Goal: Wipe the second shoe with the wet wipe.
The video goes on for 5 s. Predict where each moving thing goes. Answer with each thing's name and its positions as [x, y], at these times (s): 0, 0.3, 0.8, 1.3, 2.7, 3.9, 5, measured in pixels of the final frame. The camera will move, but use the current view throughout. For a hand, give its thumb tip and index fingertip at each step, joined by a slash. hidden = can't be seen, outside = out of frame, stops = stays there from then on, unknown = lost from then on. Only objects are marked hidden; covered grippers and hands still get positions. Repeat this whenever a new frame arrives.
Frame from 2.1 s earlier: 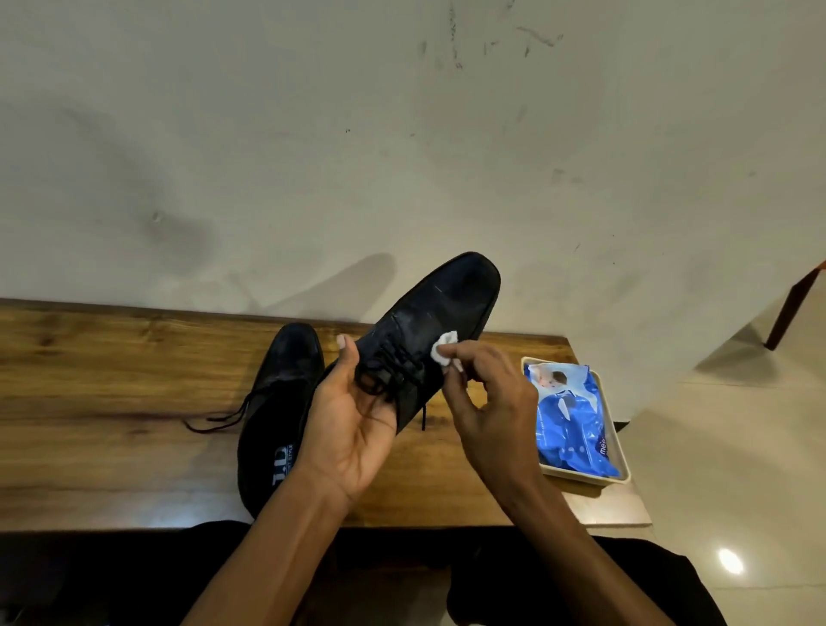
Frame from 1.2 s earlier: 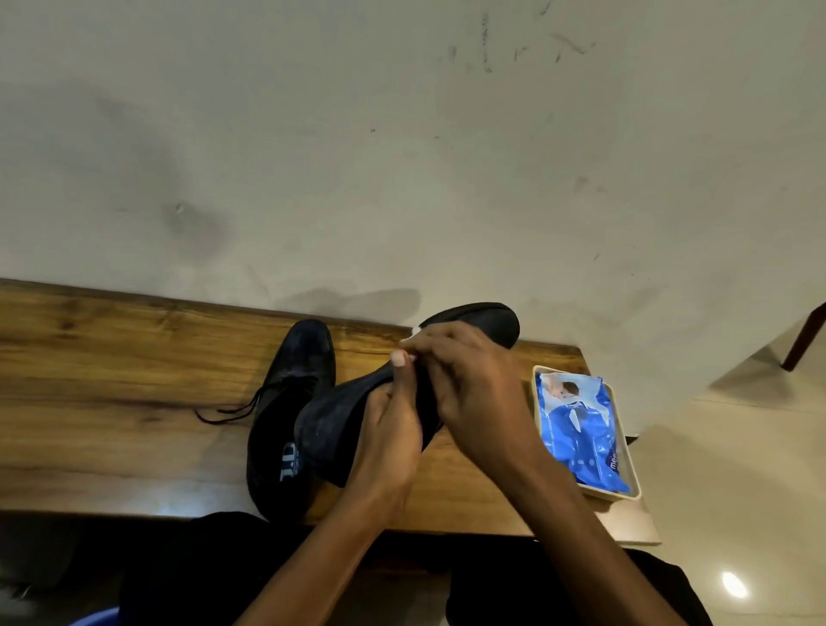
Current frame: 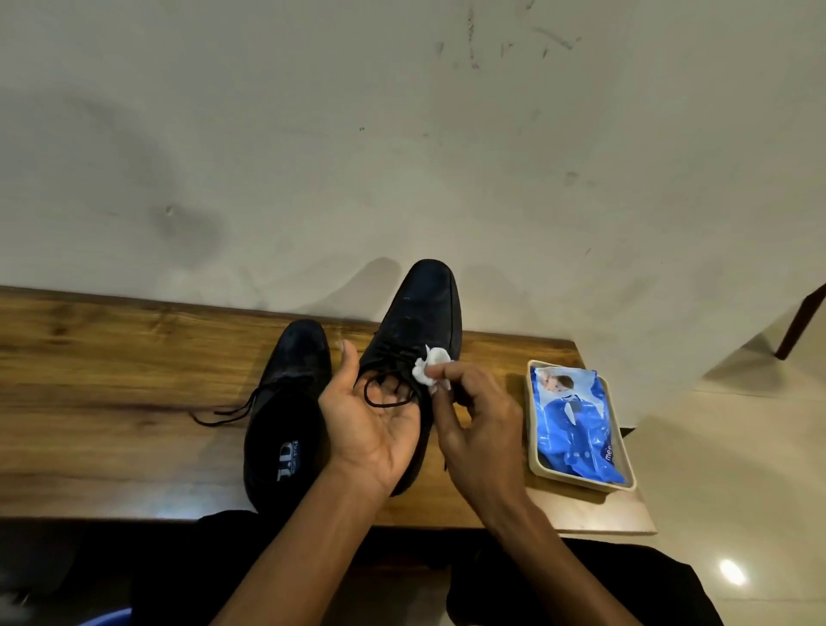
black leather lace-up shoe: [408, 355] [409, 361] [416, 396] [414, 406] [391, 413] [399, 403] [396, 393]
crumpled white wet wipe: [431, 368] [441, 399] [440, 458] [442, 359] [415, 371] [421, 329] [424, 383]
left hand: [351, 341]/[404, 340] [361, 349]/[394, 342] [385, 380]/[409, 377] [396, 402]/[410, 396] [354, 402]/[378, 407] [424, 416]/[423, 418] [424, 426]/[417, 419]
right hand: [438, 387]/[432, 368] [442, 411]/[439, 395] [437, 459]/[440, 458] [451, 356]/[443, 344] [425, 392]/[406, 373] [431, 335]/[423, 325] [433, 385]/[420, 375]

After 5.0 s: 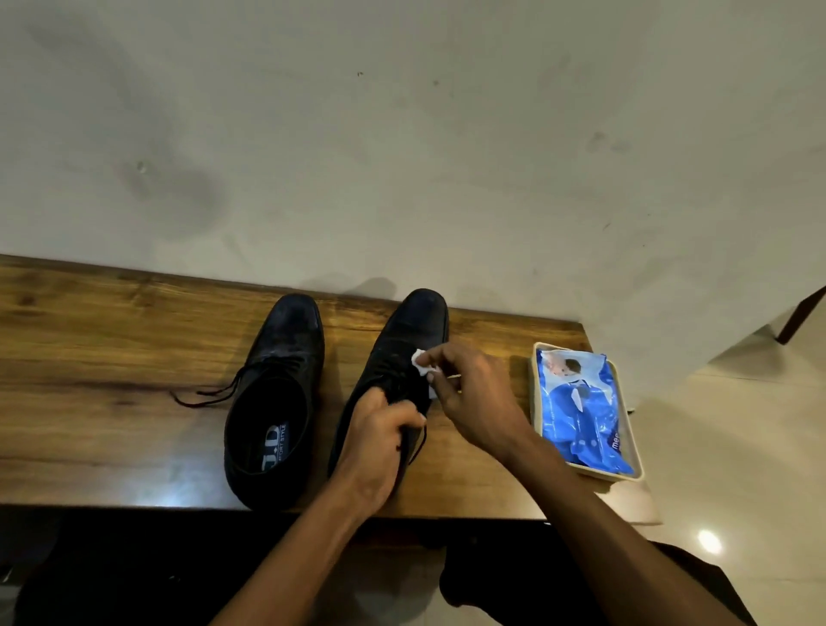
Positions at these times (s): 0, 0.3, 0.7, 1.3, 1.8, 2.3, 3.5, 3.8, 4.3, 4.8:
black leather lace-up shoe: [394, 377] [396, 381] [404, 409] [395, 394] [409, 386] [393, 389] [386, 389] [382, 389] [382, 383] [411, 387]
crumpled white wet wipe: [425, 367] [422, 445] [456, 471] [394, 479] [454, 460] [440, 414] [489, 381] [505, 393] [504, 395] [438, 378]
left hand: [424, 415]/[416, 406] [375, 356]/[409, 342] [407, 387]/[400, 364] [380, 451]/[390, 437] [395, 388]/[404, 396] [365, 354]/[370, 379] [292, 311]/[337, 324] [276, 314]/[322, 317] [260, 310]/[314, 315] [395, 301]/[406, 343]
right hand: [434, 369]/[420, 358] [425, 451]/[415, 434] [454, 463]/[455, 455] [396, 495]/[393, 485] [456, 462]/[458, 456] [453, 419]/[448, 392] [506, 398]/[496, 372] [509, 390]/[505, 375] [514, 390]/[512, 374] [470, 397]/[454, 364]

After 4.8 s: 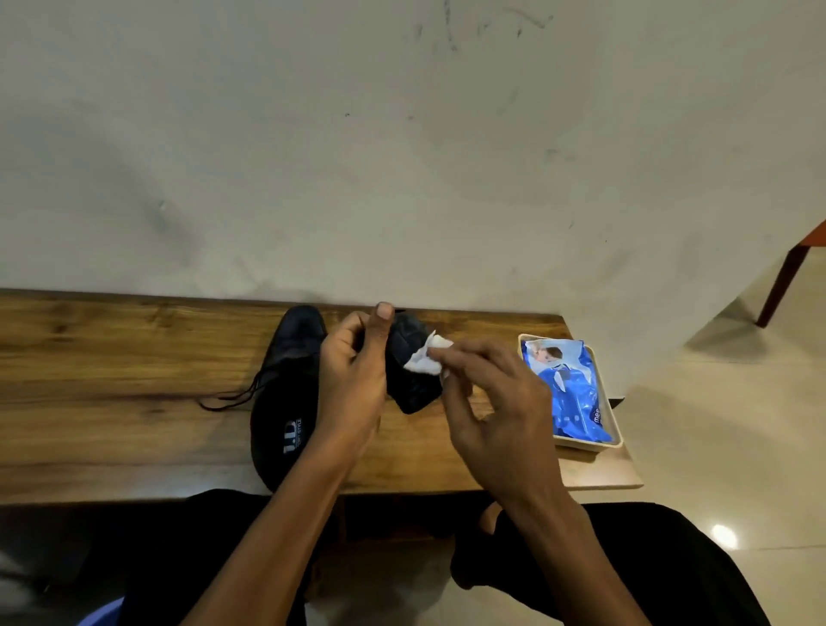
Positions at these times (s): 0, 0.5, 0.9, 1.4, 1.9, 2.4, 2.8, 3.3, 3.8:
black leather lace-up shoe: [407, 365] [429, 361] [436, 393] [409, 387] [404, 391] [416, 335] [447, 354] [431, 366] [424, 377]
crumpled white wet wipe: [427, 355] [450, 310] [448, 299] [436, 385] [459, 444] [514, 420] [567, 379] [562, 367] [552, 366]
left hand: [388, 294]/[400, 330] [395, 312]/[415, 318] [370, 323]/[398, 322] [343, 324]/[357, 322] [331, 326]/[339, 323] [391, 300]/[408, 291] [471, 372]/[464, 380] [437, 401]/[438, 412] [436, 415]/[441, 419]
right hand: [454, 368]/[439, 342] [485, 338]/[465, 308] [478, 318]/[469, 289] [458, 405]/[448, 387] [476, 463]/[470, 451] [537, 426]/[536, 414] [596, 390]/[592, 369] [584, 368]/[582, 360] [566, 362]/[569, 356]

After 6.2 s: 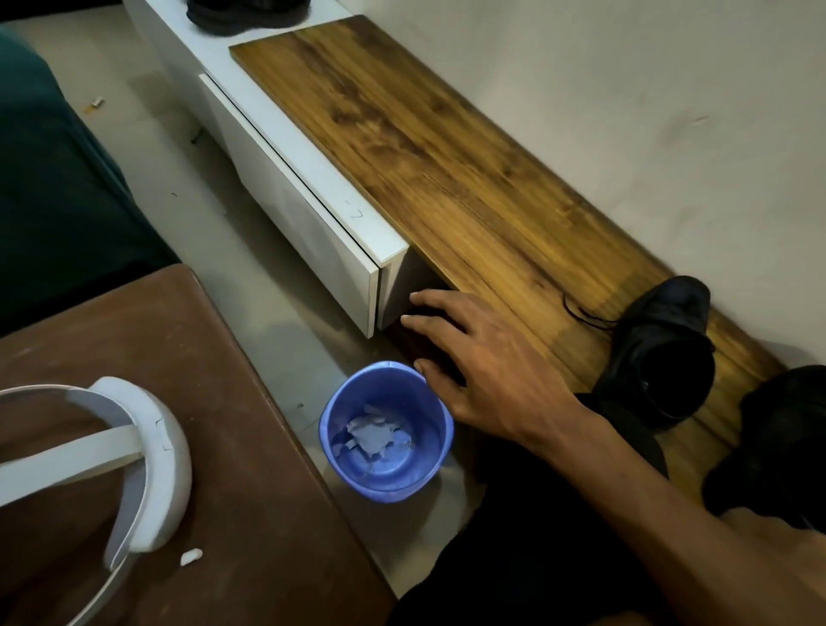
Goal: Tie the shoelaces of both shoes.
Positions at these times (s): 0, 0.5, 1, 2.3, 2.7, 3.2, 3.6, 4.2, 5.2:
black leather lace-up shoe: [662, 355] [662, 355] [662, 355] [716, 412] [710, 407] [710, 422] [707, 422] [724, 427] [732, 428]
right hand: [422, 364]/[413, 316] [652, 346]/[639, 340] outside [792, 462]/[770, 440] [784, 394]/[776, 384] [774, 396]/[766, 403] [797, 386]/[778, 400] outside [804, 382]/[784, 379]

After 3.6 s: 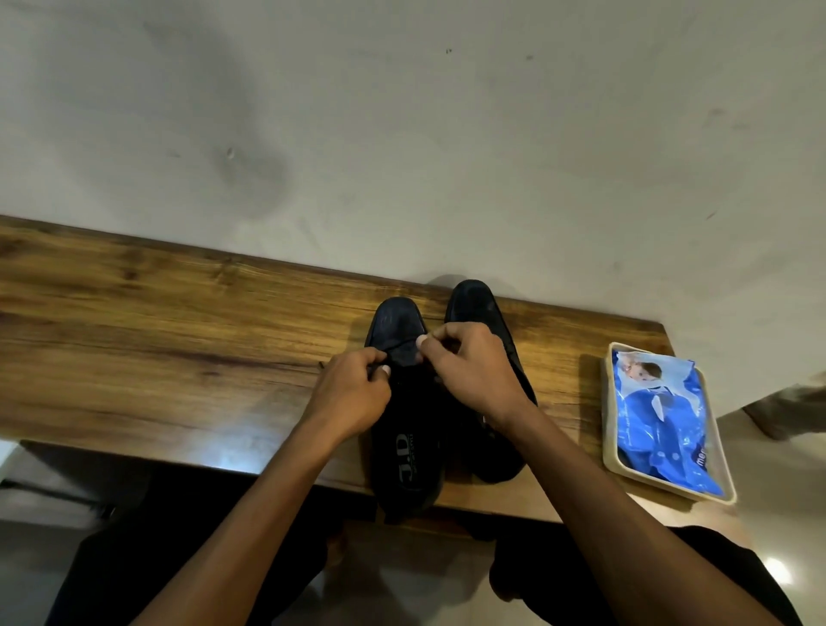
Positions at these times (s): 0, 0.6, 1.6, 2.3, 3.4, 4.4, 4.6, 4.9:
left hand: [385, 361]/[386, 347] [408, 328]/[413, 329] [418, 335]/[422, 322] [403, 339]/[405, 353] [397, 335]/[398, 350] [368, 341]/[369, 353] [347, 358]/[338, 372] [352, 358]/[350, 368]
right hand: [420, 336]/[418, 356] [443, 312]/[448, 305] [414, 334]/[404, 340] [415, 325]/[438, 315] [400, 346]/[413, 356] [469, 350]/[468, 357] [478, 356]/[476, 363] [477, 365]/[477, 371]

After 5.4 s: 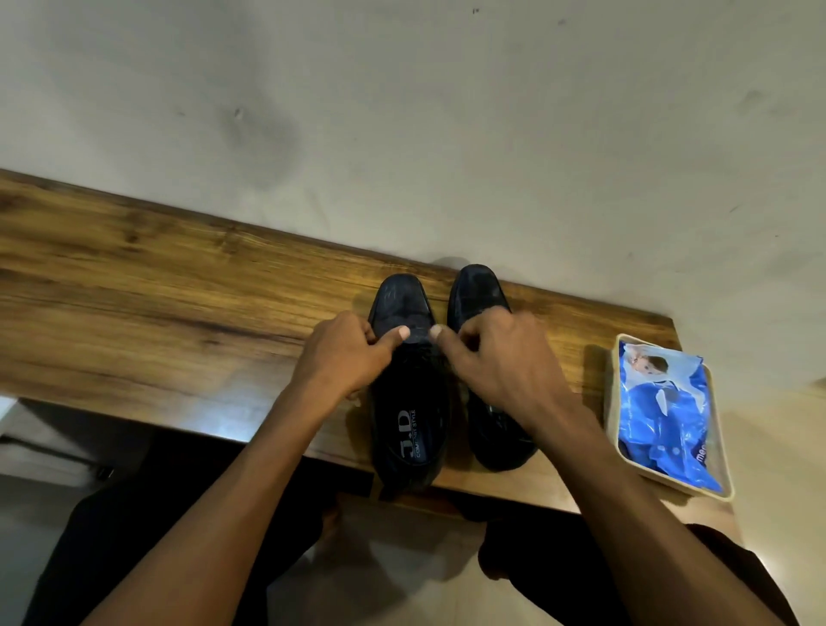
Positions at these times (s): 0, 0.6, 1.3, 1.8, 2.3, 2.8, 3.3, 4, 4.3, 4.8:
black leather lace-up shoe: [408, 381] [390, 387] [387, 380] [389, 380] [391, 381] [392, 380] [398, 388] stops
left hand: [410, 325]/[374, 362] [387, 335]/[370, 354] [369, 336]/[355, 379] [360, 339]/[359, 363] [357, 323]/[340, 315] [340, 318]/[327, 307] [396, 288]/[387, 272] [391, 349]/[398, 337] [401, 343]/[405, 344] [397, 346]/[402, 350]
right hand: [432, 324]/[463, 360] [404, 340]/[436, 388] [421, 338]/[423, 346] [420, 337]/[423, 343] [436, 308]/[429, 304] [409, 325]/[409, 322] [401, 337]/[397, 331] [401, 334]/[400, 340] [400, 332]/[411, 323] [404, 349]/[392, 340]

